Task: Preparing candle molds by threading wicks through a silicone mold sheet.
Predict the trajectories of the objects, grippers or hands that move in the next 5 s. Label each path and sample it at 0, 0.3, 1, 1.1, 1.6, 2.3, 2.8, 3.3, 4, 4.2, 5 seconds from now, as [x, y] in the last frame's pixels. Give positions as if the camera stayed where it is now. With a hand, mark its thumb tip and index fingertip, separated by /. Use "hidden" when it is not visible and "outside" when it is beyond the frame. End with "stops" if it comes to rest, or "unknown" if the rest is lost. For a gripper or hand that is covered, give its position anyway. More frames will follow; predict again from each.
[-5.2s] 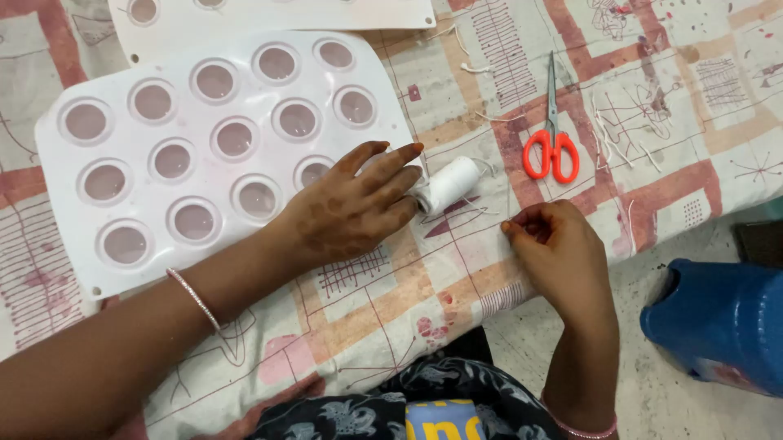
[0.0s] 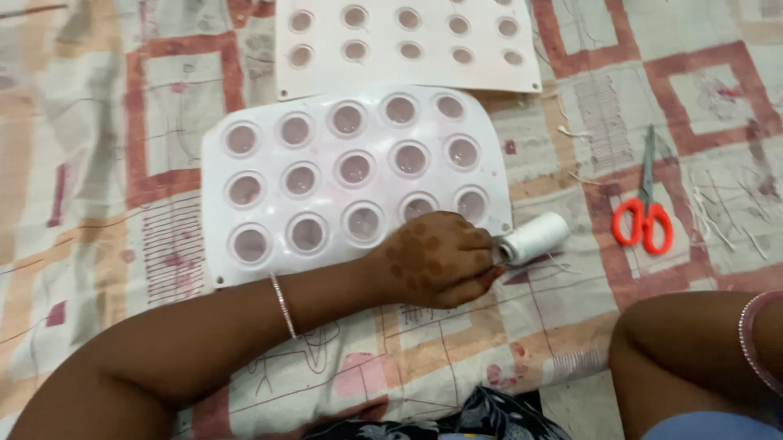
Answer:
orange-handled scissors: [645, 200] [645, 200] [680, 184] [678, 183] [674, 208] outside [739, 284] [622, 225] outside [747, 262] [779, 262]
white thread spool: [532, 240] [532, 240] [532, 240] [532, 240] [532, 240] [521, 220] [506, 208] [510, 213] [509, 211] [515, 211] [514, 230]
left hand: [497, 284]/[481, 276] [495, 271]/[476, 265] [491, 272]/[489, 258] [489, 273]/[493, 256] [484, 262]/[488, 250] [528, 242]/[531, 189] [530, 207]/[526, 175] [537, 213]/[535, 192] [536, 209]/[532, 195] [539, 211]/[537, 196] [540, 259]/[532, 184]

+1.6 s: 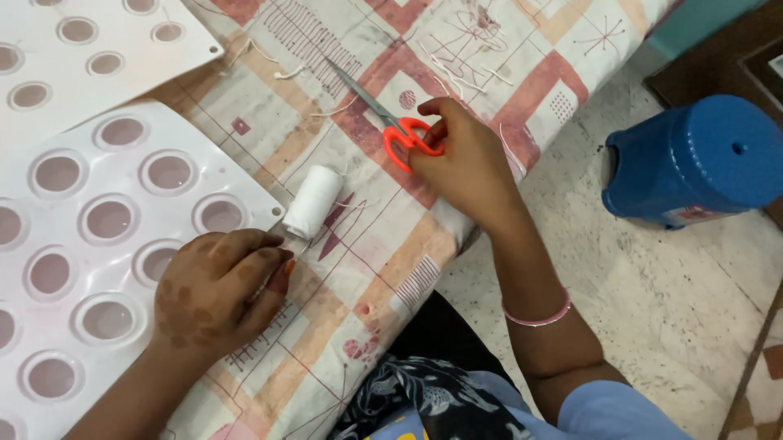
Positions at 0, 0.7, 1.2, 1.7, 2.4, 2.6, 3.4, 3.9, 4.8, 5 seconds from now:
orange-handled scissors: [394, 123] [492, 158] [421, 200] [291, 205] [499, 129] [421, 172] [480, 135] [402, 165] [312, 306] [302, 323]
white thread spool: [313, 202] [308, 198] [264, 206] [260, 214] [253, 215] [257, 212] [268, 230] [285, 237] [259, 240] [263, 244]
left hand: [290, 266]/[281, 255] [328, 215]/[300, 161] [286, 192]/[273, 156] [289, 198]/[292, 169] [287, 193]/[297, 171] [291, 194]/[301, 169] [338, 230]/[287, 161] [329, 244]/[314, 181] [284, 219]/[275, 210] [289, 214]/[270, 188]
right hand: [416, 152]/[425, 114] [540, 203]/[519, 198] [462, 196]/[465, 159] [336, 226]/[353, 176] [499, 144]/[513, 118] [431, 151]/[469, 124] [494, 150]/[517, 124] [429, 161]/[453, 133] [429, 297]/[392, 266] [397, 328]/[377, 266]

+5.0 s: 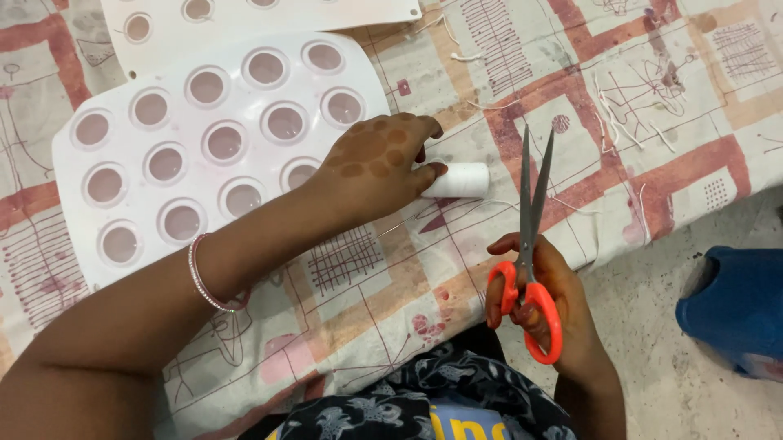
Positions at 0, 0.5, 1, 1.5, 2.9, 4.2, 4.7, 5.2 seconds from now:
orange-handled scissors: [527, 251] [556, 245] [577, 265] [490, 268] [492, 253] [499, 257] stops
white thread spool: [456, 181] [455, 180] [453, 185] [457, 221] stops
left hand: [441, 170]/[427, 143] [443, 164]/[424, 168] [435, 162]/[428, 159] [451, 136]/[439, 138] [476, 163]/[449, 167] [490, 168]/[454, 176] [491, 166]/[454, 180] [470, 168]/[457, 175]
right hand: [525, 306]/[498, 249] [499, 289]/[547, 227] [521, 313]/[540, 225] [548, 286]/[459, 299] [532, 259]/[470, 291] [533, 263]/[476, 307] [547, 263]/[474, 309] [542, 266]/[474, 307]

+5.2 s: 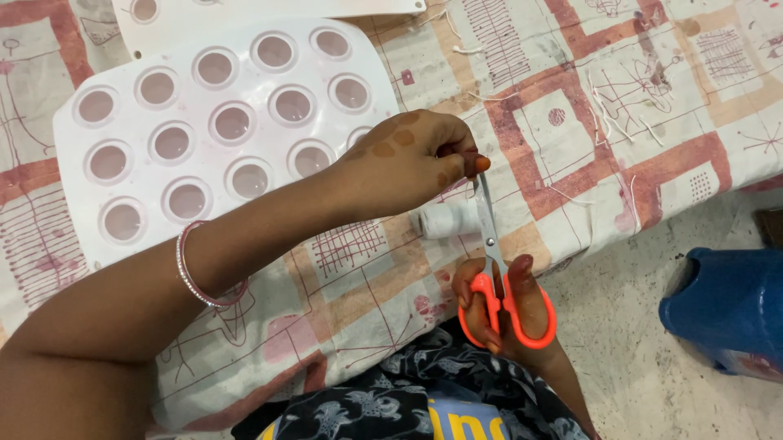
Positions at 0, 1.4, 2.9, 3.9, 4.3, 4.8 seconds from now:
orange-handled scissors: [493, 253] [509, 253] [503, 252] [505, 253] [501, 248] [517, 233]
left hand: [466, 164]/[453, 172] [459, 168]/[455, 175] [475, 191]/[485, 183] [465, 198]/[488, 191] [476, 213]/[490, 207] [476, 155]/[476, 146]
right hand: [534, 260]/[469, 302] [545, 257]/[479, 300] [501, 309]/[458, 323] [501, 308]/[457, 317] [548, 228]/[476, 246] [553, 225]/[474, 241]

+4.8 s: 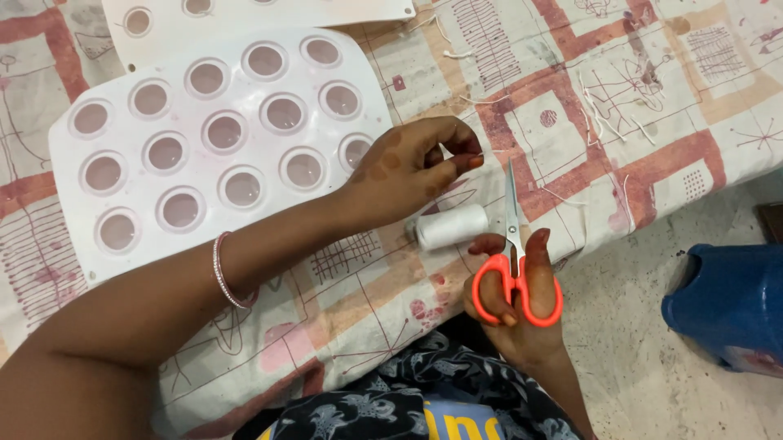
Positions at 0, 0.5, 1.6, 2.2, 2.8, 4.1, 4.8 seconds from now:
orange-handled scissors: [513, 241] [507, 253] [506, 250] [504, 248] [508, 255] [497, 253] [494, 253]
white thread spool: [451, 227] [442, 179] [469, 241] stops
left hand: [472, 165]/[471, 155] [427, 145]/[445, 121] [473, 212]/[461, 205] [480, 178]/[483, 185] [477, 163]/[476, 161] [485, 175]/[485, 162] [481, 186]/[491, 167]
right hand: [549, 234]/[471, 248] [537, 244]/[460, 252] [531, 244]/[466, 261] [517, 241]/[452, 234] [572, 256]/[458, 286] [535, 242]/[472, 294] [528, 244]/[471, 298]

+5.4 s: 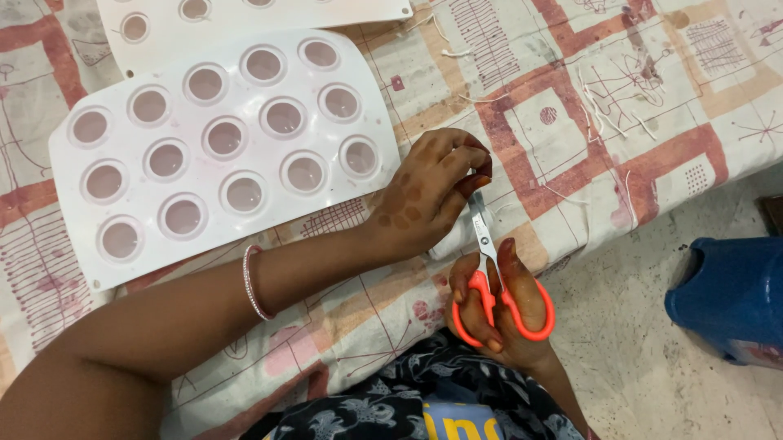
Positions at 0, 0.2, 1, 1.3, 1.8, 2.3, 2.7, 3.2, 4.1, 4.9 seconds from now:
orange-handled scissors: [486, 249] [484, 250] [507, 245] [558, 244] [553, 239] [556, 243] [508, 247] [495, 252] [483, 244] [480, 247]
white thread spool: [454, 238] [454, 238] [454, 238] [454, 238] [468, 238] [477, 256] [450, 244] [413, 237] stops
left hand: [472, 183]/[485, 162] [471, 184]/[484, 164] [444, 175]/[457, 152] [465, 210]/[470, 194] [480, 229]/[477, 205] [483, 193]/[481, 187] [469, 153]/[464, 149] [469, 145]/[463, 142] [475, 148]/[478, 148] [473, 149]/[479, 149]
right hand: [517, 243]/[463, 297] [514, 246]/[466, 299] [547, 242]/[482, 282] [590, 251]/[510, 274] [582, 243]/[508, 263] [595, 252]/[516, 285] [555, 243]/[487, 297] [550, 248]/[490, 312] [526, 239]/[475, 303] [516, 244]/[466, 301]

